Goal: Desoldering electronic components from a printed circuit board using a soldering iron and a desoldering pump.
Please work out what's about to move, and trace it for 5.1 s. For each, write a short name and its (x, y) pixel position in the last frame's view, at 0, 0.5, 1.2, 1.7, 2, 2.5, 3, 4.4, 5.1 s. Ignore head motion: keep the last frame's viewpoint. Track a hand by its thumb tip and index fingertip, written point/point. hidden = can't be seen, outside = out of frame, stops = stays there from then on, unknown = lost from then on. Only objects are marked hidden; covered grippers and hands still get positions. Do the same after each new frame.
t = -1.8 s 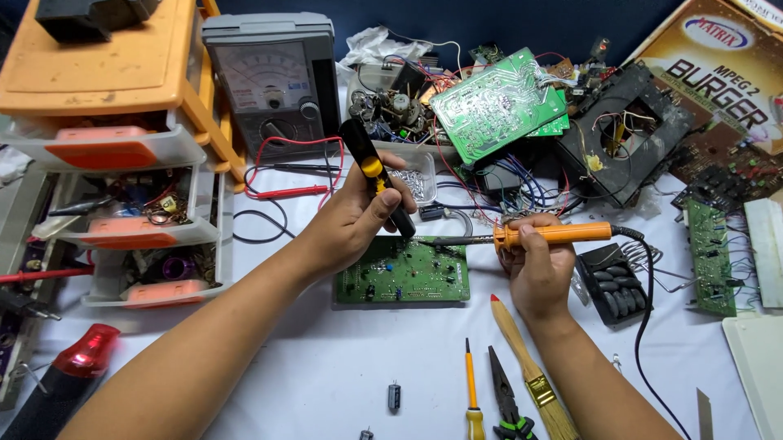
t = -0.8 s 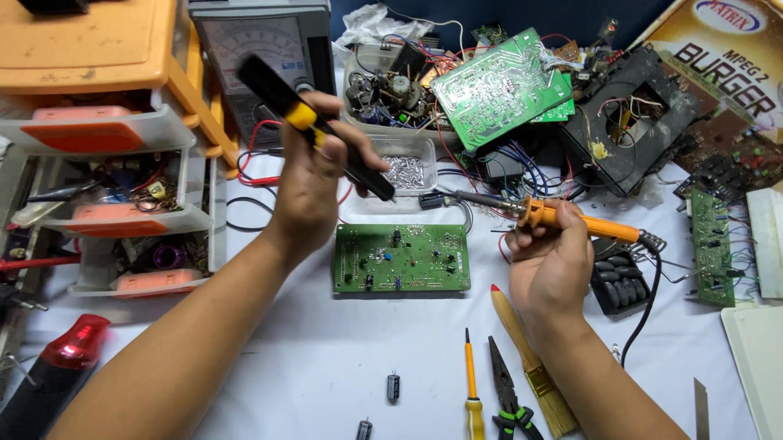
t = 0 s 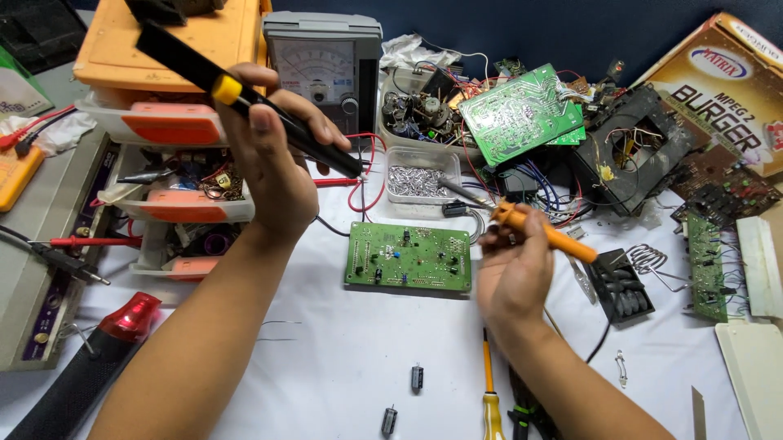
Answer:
black and yellow desoldering pump: (251, 103) (368, 92) (365, 151) (368, 157) (384, 166) (390, 169) (394, 174) stops
orange soldering iron: (524, 222) (629, 138) (566, 144) (531, 215) (530, 224) (529, 222) stops
left hand: (260, 109)/(276, 87) (387, 104)/(395, 81) (378, 155)/(383, 137) (382, 169)/(388, 147) (398, 180)/(403, 159) (406, 185)/(409, 166) (410, 188)/(413, 169) (415, 188)/(413, 171) (415, 185)/(415, 171)
right hand: (535, 215)/(521, 211) (632, 134)/(621, 133) (573, 136)/(556, 138) (541, 209)/(528, 211) (535, 216)/(527, 220) (533, 214)/(526, 219) stops

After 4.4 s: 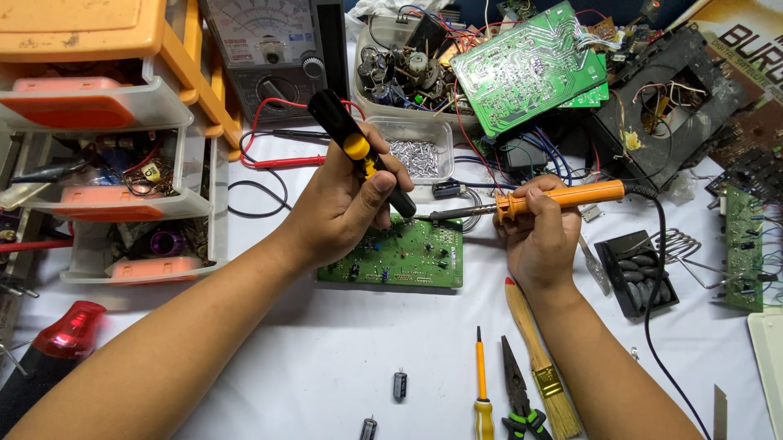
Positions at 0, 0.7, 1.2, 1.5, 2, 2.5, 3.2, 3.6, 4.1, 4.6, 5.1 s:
black and yellow desoldering pump: (363, 156) (363, 155) (279, 61) (325, 48) (338, 42) (342, 95) (360, 145) (371, 152) stops
orange soldering iron: (529, 203) (528, 204) (543, 206) (545, 209) (545, 208) (541, 209) (533, 210) stops
left hand: (386, 175)/(386, 151) (385, 171)/(387, 152) (300, 57)/(293, 29) outside/(332, 44) (328, 15)/(352, 34) (377, 121)/(362, 83) (382, 163)/(383, 141) (393, 170)/(391, 149) stops
right hand: (534, 192)/(525, 196) (533, 193)/(525, 198) (552, 197)/(541, 202) (555, 198)/(543, 204) (554, 200)/(544, 204) (550, 201)/(541, 204) (540, 202)/(531, 206) stops

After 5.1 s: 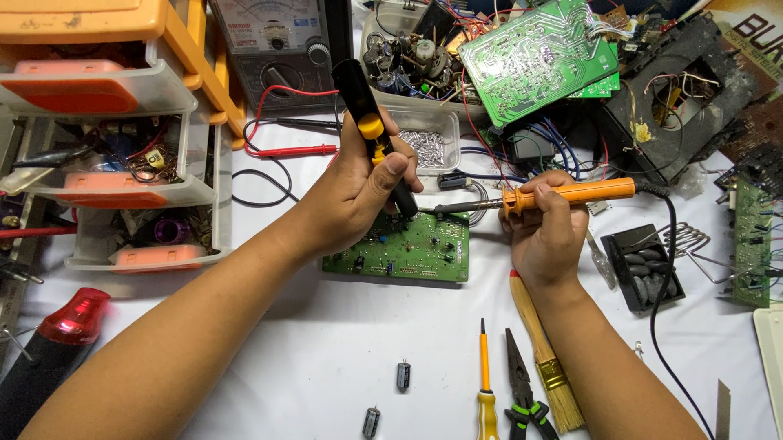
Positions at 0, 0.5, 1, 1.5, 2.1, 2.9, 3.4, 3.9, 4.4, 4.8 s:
black and yellow desoldering pump: (376, 139) (374, 138) (374, 136) (377, 139) (266, 63) (357, 25) (313, 44) (355, 121) (372, 133) (371, 134)
left hand: (398, 159)/(399, 137) (397, 157)/(398, 134) (390, 153)/(395, 131) (396, 160)/(398, 140) (287, 66)/(283, 28) (350, 2)/(372, 35) (345, 62)/(340, 26) (369, 135)/(378, 119) (389, 152)/(394, 131) (390, 153)/(395, 132)

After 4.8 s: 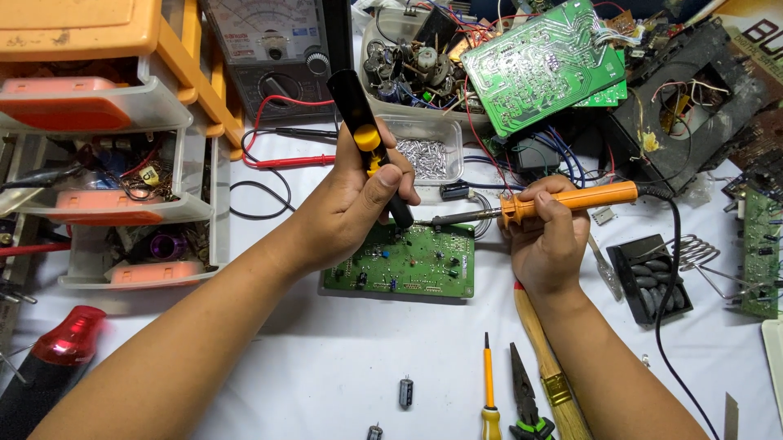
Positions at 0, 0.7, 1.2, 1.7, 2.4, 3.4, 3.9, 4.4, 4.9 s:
black and yellow desoldering pump: (372, 150) (371, 150) (372, 151) (372, 151) (372, 151) (373, 155) (380, 162) (311, 90) (399, 60)
left hand: (392, 171)/(396, 148) (392, 167)/(394, 149) (393, 168)/(395, 153) (393, 169)/(395, 151) (392, 169)/(398, 150) (390, 173)/(397, 151) (397, 181)/(400, 157) (335, 97)/(336, 70) outside/(403, 69)

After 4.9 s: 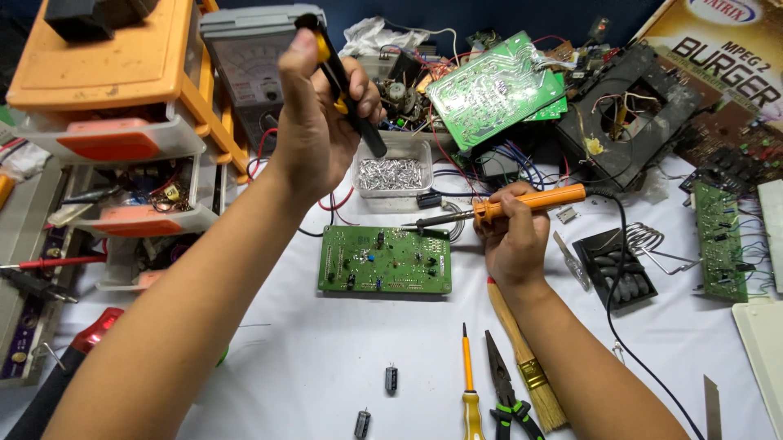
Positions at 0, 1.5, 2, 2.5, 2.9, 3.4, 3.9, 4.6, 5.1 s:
black and yellow desoldering pump: (344, 90) (343, 157) (356, 162) (355, 162) (356, 163) (345, 155) (346, 156) (266, 136) (282, 135)
orange soldering iron: (503, 208) (484, 206) (483, 205) (483, 206) (483, 205) (483, 204) (483, 206) (491, 205) (492, 207)
left hand: (303, 45)/(352, 97) (354, 168)/(365, 156) (371, 175)/(378, 163) (371, 173)/(377, 163) (372, 174)/(378, 163) (359, 164)/(366, 156) (355, 163)/(364, 156) (174, 132)/(276, 146) (267, 129)/(295, 139)

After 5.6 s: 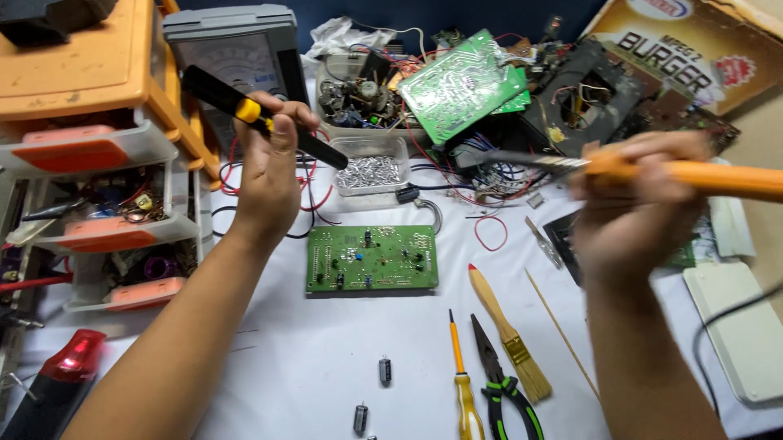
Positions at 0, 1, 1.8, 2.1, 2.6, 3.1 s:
black and yellow desoldering pump: (266, 120) (249, 120) (251, 122) (246, 122) (248, 123) (238, 107)
orange soldering iron: (636, 174) (737, 254) (693, 276) stops
wooden-handled paintbrush: (508, 335) (508, 335) (508, 335) (510, 324) (438, 398) (416, 406)
left hand: (280, 122)/(283, 110) (255, 118)/(264, 108) (260, 120)/(267, 111) (261, 121)/(267, 110) (265, 126)/(269, 110) (280, 124)/(278, 100)
right hand: (654, 163)/(646, 162) (718, 226)/(713, 232) (538, 336)/(544, 316) (510, 331)/(514, 322) (442, 407)/(439, 404) (466, 378)/(456, 360)

